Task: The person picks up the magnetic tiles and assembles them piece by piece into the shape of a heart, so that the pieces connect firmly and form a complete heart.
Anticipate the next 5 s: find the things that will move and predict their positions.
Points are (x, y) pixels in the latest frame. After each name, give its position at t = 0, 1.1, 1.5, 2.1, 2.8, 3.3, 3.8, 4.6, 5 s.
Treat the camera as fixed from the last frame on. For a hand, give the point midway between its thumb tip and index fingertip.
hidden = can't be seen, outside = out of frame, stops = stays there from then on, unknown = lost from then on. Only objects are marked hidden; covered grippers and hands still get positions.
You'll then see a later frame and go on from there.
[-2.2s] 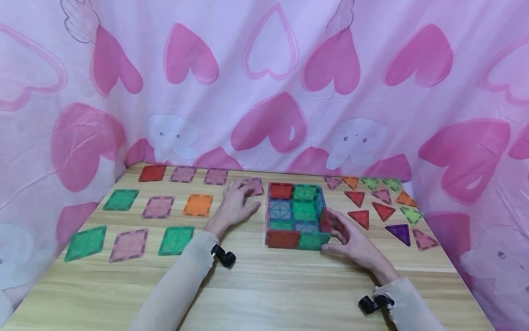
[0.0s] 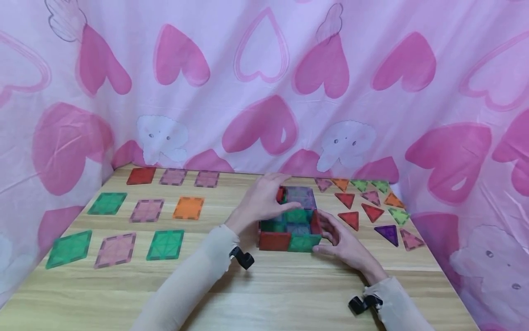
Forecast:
orange square tile: (188, 208) (192, 209) (206, 196) (266, 193) (274, 196) stops
pink square tile: (207, 179) (207, 179) (207, 179) (207, 179) (207, 179) (209, 179) (216, 189) (244, 175) (298, 208)
left hand: (296, 191) (189, 210) (203, 197) (262, 196) (252, 177) (216, 186) (216, 191) (239, 177) (293, 210)

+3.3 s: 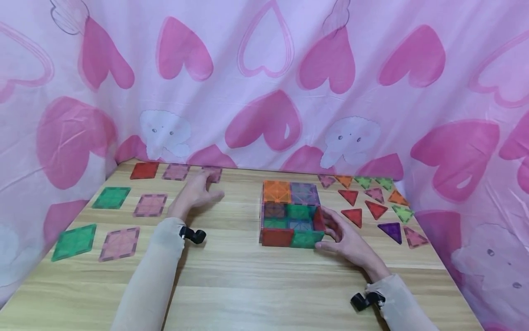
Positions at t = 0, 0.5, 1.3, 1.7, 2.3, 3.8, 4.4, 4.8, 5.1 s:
pink square tile: (212, 175) (219, 185) (247, 171) (302, 205) (310, 218) stops
left hand: (219, 182) (219, 187) (243, 173) (296, 206) (308, 221) (241, 187) (181, 226) (174, 240) (173, 243)

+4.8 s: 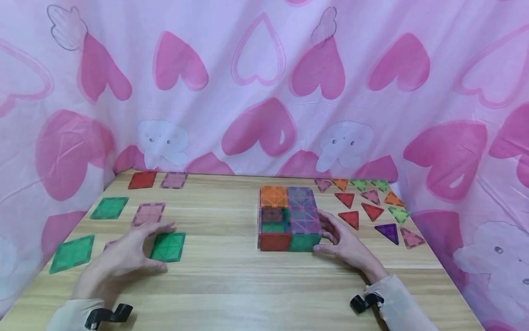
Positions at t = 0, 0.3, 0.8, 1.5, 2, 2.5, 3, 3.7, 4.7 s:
multicolored magnetic tile box: (288, 219) (288, 219) (288, 219) (288, 219) (289, 218) (287, 217) (254, 204) (226, 185) (226, 186)
pink square tile: (302, 197) (302, 197) (302, 197) (302, 197) (302, 197) (300, 197) (267, 184) (242, 167) (242, 168)
orange square tile: (274, 197) (274, 197) (274, 197) (274, 197) (274, 196) (272, 195) (241, 183) (218, 166) (217, 166)
pink square tile: (305, 221) (305, 221) (305, 221) (305, 221) (305, 220) (303, 219) (268, 205) (240, 184) (240, 185)
green square tile: (168, 247) (173, 249) (214, 233) (276, 219) (275, 220) (273, 219) (239, 204) (213, 183) (213, 184)
left hand: (172, 247) (171, 250) (210, 233) (272, 221) (270, 216) (265, 223) (232, 212) (208, 196) (209, 197)
right hand: (317, 230) (317, 229) (317, 230) (317, 230) (317, 230) (314, 229) (279, 215) (251, 196) (347, 209)

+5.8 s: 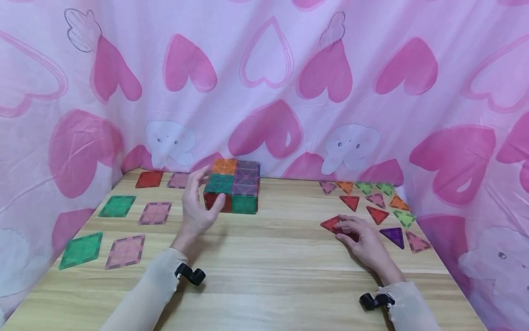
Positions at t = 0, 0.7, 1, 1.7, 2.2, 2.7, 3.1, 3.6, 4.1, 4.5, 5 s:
red triangle tile: (334, 224) (302, 235) (302, 236) (303, 238) (304, 240) (288, 243) (278, 239) (277, 236) stops
purple triangle tile: (394, 236) (394, 236) (394, 236) (388, 235) (379, 236) (380, 237) (358, 241) (335, 233) (295, 229) (292, 233) (292, 233)
left hand: (218, 182) (286, 229) (298, 228) (302, 235) (309, 236) (292, 240) (277, 244) (276, 239) stops
right hand: (337, 233) (312, 236) (328, 229) (390, 234) (378, 236) (377, 238) (356, 243) (327, 237) (290, 236) (290, 237) (295, 233)

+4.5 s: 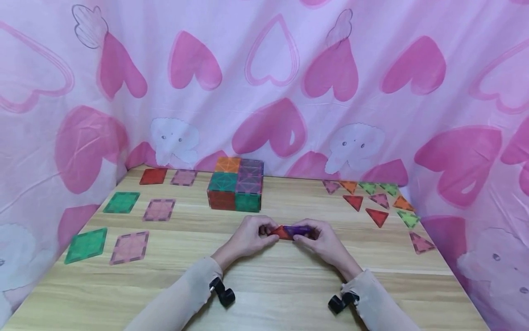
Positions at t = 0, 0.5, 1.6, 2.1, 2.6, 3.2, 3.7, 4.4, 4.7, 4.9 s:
red triangle tile: (281, 234) (281, 234) (281, 233) (281, 232) (280, 233) (281, 233) (290, 231) (297, 207) (287, 188) (282, 181)
purple triangle tile: (296, 232) (296, 232) (295, 231) (295, 230) (294, 231) (295, 233) (305, 231) (308, 212) (294, 193) (288, 186)
red triangle tile: (378, 217) (378, 217) (376, 222) (379, 226) (330, 235) (312, 236) (320, 235) (315, 223) (300, 204) (293, 196)
right hand: (293, 236) (299, 232) (380, 232) (373, 226) (325, 236) (304, 241) (318, 238) (318, 228) (301, 209) (295, 201)

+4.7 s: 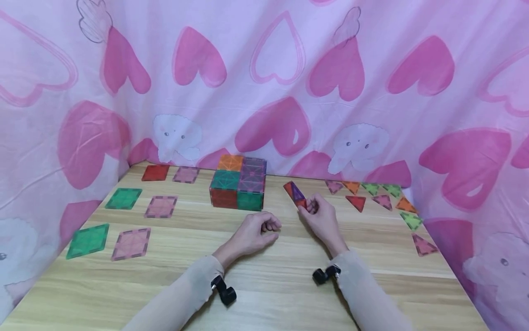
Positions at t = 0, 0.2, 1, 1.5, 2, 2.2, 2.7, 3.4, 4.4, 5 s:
red triangle tile: (290, 188) (285, 181) (281, 176) stops
purple triangle tile: (297, 193) (291, 185) (288, 182) stops
red triangle tile: (303, 204) (296, 196) stops
red triangle tile: (357, 202) (357, 202) (357, 202) (356, 202) (340, 218) (322, 227) (294, 238) (294, 238) (285, 232) (285, 231)
pink triangle tile: (424, 246) (424, 246) (424, 246) (424, 246) (424, 246) (424, 246) (424, 246) (424, 244) (403, 245) (345, 232)
left hand: (280, 233) (280, 234) (280, 234) (280, 234) (281, 234) (281, 236) (284, 236) (293, 233) (284, 230) (284, 233)
right hand: (304, 209) (297, 200) (302, 195) (358, 204) (349, 225) (330, 236) (313, 242) (426, 231) (403, 244) (346, 235)

